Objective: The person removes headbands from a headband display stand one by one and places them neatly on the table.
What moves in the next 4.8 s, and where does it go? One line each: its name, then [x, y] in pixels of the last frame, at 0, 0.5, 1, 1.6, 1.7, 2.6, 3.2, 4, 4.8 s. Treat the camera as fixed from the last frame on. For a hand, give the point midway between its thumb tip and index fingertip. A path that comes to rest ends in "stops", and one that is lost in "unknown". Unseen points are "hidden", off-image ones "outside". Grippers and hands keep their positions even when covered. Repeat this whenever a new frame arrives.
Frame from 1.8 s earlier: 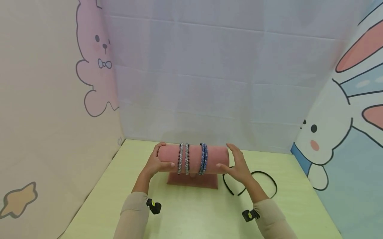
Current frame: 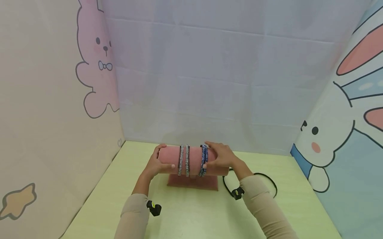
blue rhinestone headband: [206, 160] [207, 160] [209, 161] [212, 161] [213, 161] [220, 160] [226, 160] stops
right hand: [203, 153] [203, 156] [205, 157] [208, 157] [209, 157] [215, 157] [221, 157] stops

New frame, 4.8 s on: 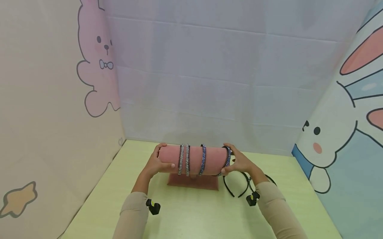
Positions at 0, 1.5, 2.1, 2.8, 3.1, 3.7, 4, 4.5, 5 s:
blue rhinestone headband: [228, 161] [238, 164] [241, 167] [248, 172] [252, 175] [260, 182] [267, 186] [276, 191] [285, 195]
right hand: [222, 156] [235, 161] [242, 163] [249, 164] [253, 167] [261, 174] [267, 178] [276, 183] [286, 187]

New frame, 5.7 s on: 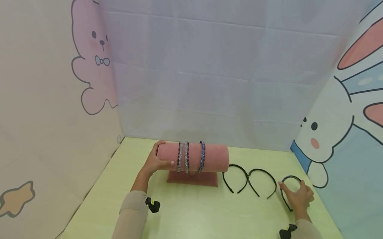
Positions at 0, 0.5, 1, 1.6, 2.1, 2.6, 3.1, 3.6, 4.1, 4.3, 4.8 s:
right hand: [292, 182] [290, 182] [287, 185] [288, 187] [289, 185] [288, 184] [282, 179] [273, 174] [263, 167] [258, 166] [246, 161]

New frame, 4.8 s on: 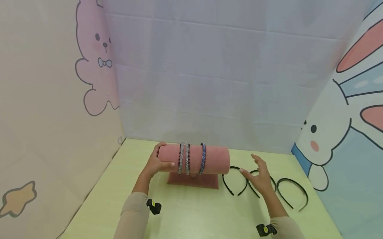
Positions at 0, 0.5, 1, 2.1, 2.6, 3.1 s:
right hand: [246, 162] [234, 157] [225, 152] [208, 149] [202, 149] [200, 153]

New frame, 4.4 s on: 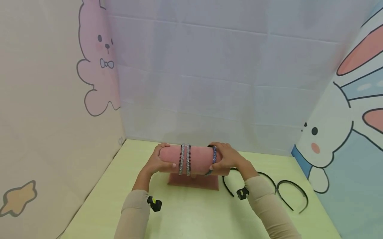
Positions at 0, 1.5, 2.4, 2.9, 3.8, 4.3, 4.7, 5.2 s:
blue rhinestone headband: [214, 159] [225, 159] [229, 160] [232, 163] [236, 172] [236, 179] [235, 185] [228, 193]
right hand: [209, 155] [222, 155] [225, 155] [230, 159] [238, 167] [237, 173] [237, 178] [226, 184]

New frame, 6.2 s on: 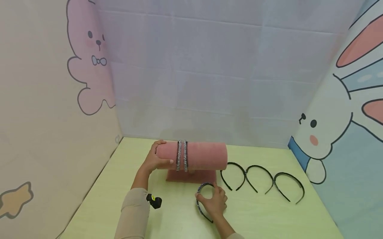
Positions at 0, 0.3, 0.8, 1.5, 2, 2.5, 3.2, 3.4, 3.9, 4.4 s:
blue rhinestone headband: [207, 200] [206, 201] [203, 203] [200, 203] stops
right hand: [204, 188] [203, 188] [201, 192] [203, 195] [209, 192] [208, 183] [201, 166] [200, 162] [193, 148] [184, 145]

